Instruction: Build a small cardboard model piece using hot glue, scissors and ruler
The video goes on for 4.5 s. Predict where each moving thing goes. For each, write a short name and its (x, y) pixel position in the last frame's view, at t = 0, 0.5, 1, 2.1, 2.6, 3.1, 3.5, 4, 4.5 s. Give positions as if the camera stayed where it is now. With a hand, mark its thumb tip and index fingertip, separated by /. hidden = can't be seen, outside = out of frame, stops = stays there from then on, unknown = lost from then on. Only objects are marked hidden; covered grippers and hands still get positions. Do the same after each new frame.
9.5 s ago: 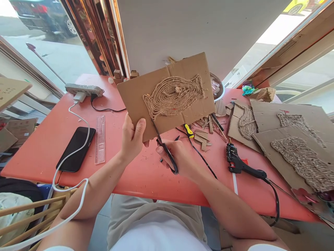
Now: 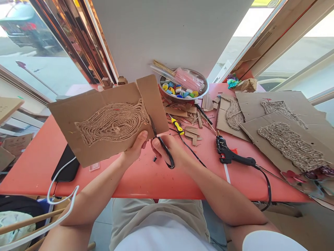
cardboard panel with twine vase design: (111, 121) (110, 122) (113, 123) (122, 119) (109, 119) (113, 113) (136, 115) (135, 107) (129, 104)
black-handled scissors: (160, 141) (159, 140) (160, 139) (160, 137) (165, 130) (165, 129) (183, 118) (178, 121) (172, 126)
cardboard offcut strip: hidden hidden hidden (156, 104) (159, 103) (149, 141) stops
left hand: (145, 128)/(138, 145) (146, 131)/(140, 148) (148, 131)/(140, 150) (147, 125)/(138, 146) (148, 122)/(137, 141) (150, 127)/(139, 140) (156, 142)/(151, 141) (136, 118)/(134, 107) (129, 119)/(125, 104)
right hand: (146, 137)/(159, 151) (142, 139)/(158, 152) (139, 140)/(156, 152) (150, 131)/(156, 148) (165, 111)/(162, 139) (154, 128)/(159, 137) (162, 120)/(171, 128) (156, 120)/(165, 128) (157, 135)/(165, 136)

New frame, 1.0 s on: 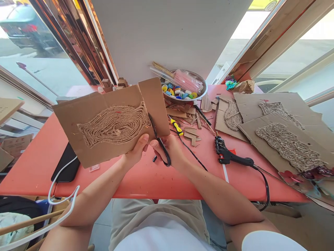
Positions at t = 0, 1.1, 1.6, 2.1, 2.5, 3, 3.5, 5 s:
cardboard panel with twine vase design: (113, 123) (122, 119) (109, 120) (113, 114) (135, 116) (134, 108) (129, 105) (134, 110)
black-handled scissors: (159, 139) (159, 137) (164, 130) (164, 129) (182, 119) (177, 122) (171, 126) (174, 118)
cardboard offcut strip: hidden (155, 105) (158, 104) (148, 142) stops
left hand: (148, 132)/(140, 150) (146, 125)/(138, 146) (148, 122)/(136, 141) (149, 127)/(138, 141) (155, 142)/(150, 142) (135, 119)/(133, 108) (128, 120)/(125, 105) (135, 124)/(131, 108)
right hand: (138, 140)/(155, 153) (149, 131)/(155, 149) (164, 111)/(161, 139) (153, 129)/(158, 137) (161, 121)/(170, 128) (155, 121)/(164, 129) (156, 136)/(165, 137) (155, 128)/(165, 124)

